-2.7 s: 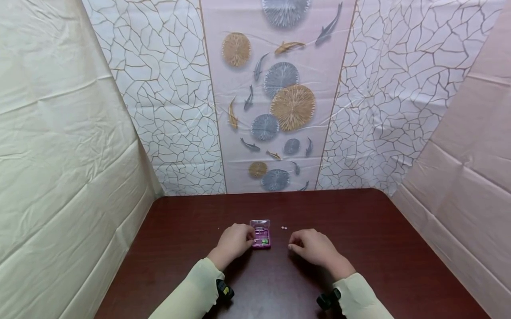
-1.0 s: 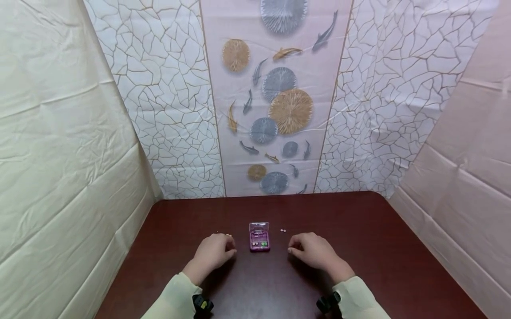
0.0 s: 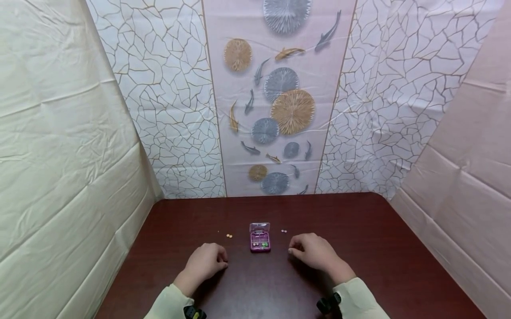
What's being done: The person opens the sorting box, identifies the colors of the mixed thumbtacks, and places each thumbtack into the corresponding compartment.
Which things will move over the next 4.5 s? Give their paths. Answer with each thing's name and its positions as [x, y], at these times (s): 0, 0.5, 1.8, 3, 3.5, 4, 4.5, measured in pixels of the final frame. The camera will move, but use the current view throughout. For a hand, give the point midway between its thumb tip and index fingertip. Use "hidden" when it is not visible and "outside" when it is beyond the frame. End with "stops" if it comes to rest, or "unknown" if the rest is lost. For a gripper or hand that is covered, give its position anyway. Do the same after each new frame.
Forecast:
left hand: [232, 262] [231, 261] [241, 249] [262, 241] [261, 241] [243, 247] [227, 251]

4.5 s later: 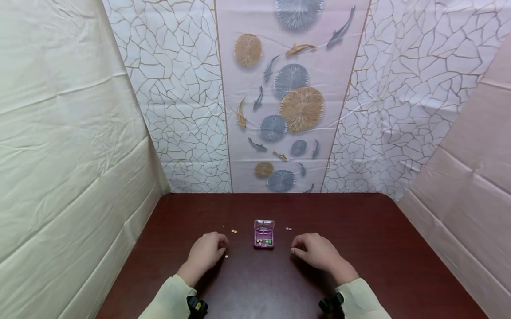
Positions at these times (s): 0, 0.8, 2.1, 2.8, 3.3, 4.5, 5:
pale yellow thumbtack: [226, 257] [227, 255] [234, 246] [254, 238] [259, 239] hidden hidden
left hand: [232, 247] [234, 254] [239, 246] [260, 238] [264, 238] [248, 240] [238, 243]

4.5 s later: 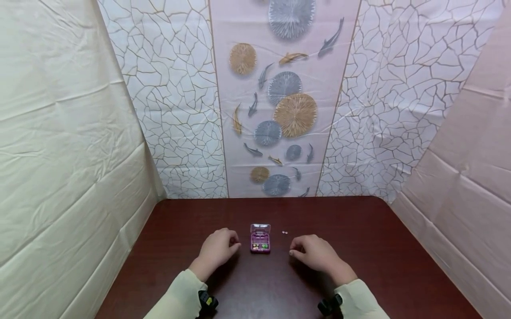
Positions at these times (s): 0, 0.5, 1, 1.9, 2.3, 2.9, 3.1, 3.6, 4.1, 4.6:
pink thumbtack: [287, 233] [287, 233] [287, 233] [286, 232] [286, 232] [271, 234] [268, 235] [265, 237] hidden hidden
left hand: [244, 243] [235, 247] [228, 250] [232, 249] [231, 250] [231, 251] stops
right hand: [295, 251] [293, 249] [298, 239] [290, 231] [289, 231] [276, 233] [272, 234] [270, 236] [277, 232] [290, 230]

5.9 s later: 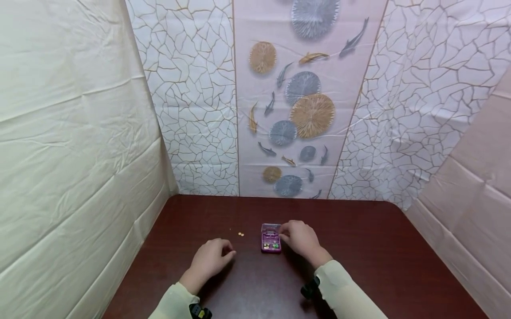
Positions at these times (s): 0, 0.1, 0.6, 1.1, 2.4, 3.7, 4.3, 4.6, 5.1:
yellow thumbtack: [240, 234] [240, 234] [240, 234] [240, 234] [240, 234] [242, 232] [264, 235] [266, 235] [269, 236]
left hand: [240, 251] [239, 251] [239, 250] [239, 249] [245, 232] [249, 231] [270, 235] [273, 236] [275, 235]
right hand: [284, 234] [283, 234] [281, 233] [281, 233] [302, 230] [305, 232] [305, 234] stops

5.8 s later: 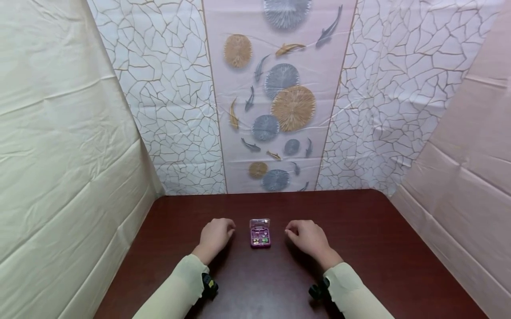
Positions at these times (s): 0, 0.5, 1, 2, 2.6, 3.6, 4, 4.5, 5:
yellow thumbtack: [231, 233] [231, 233] [232, 231] [241, 229] [252, 230] hidden hidden hidden hidden
left hand: [240, 228] [235, 230] [237, 230] [247, 228] [259, 230] [257, 218] [258, 218] [258, 221] [259, 233]
right hand: [290, 230] [289, 231] [290, 231] [292, 232] [292, 230] [279, 241] stops

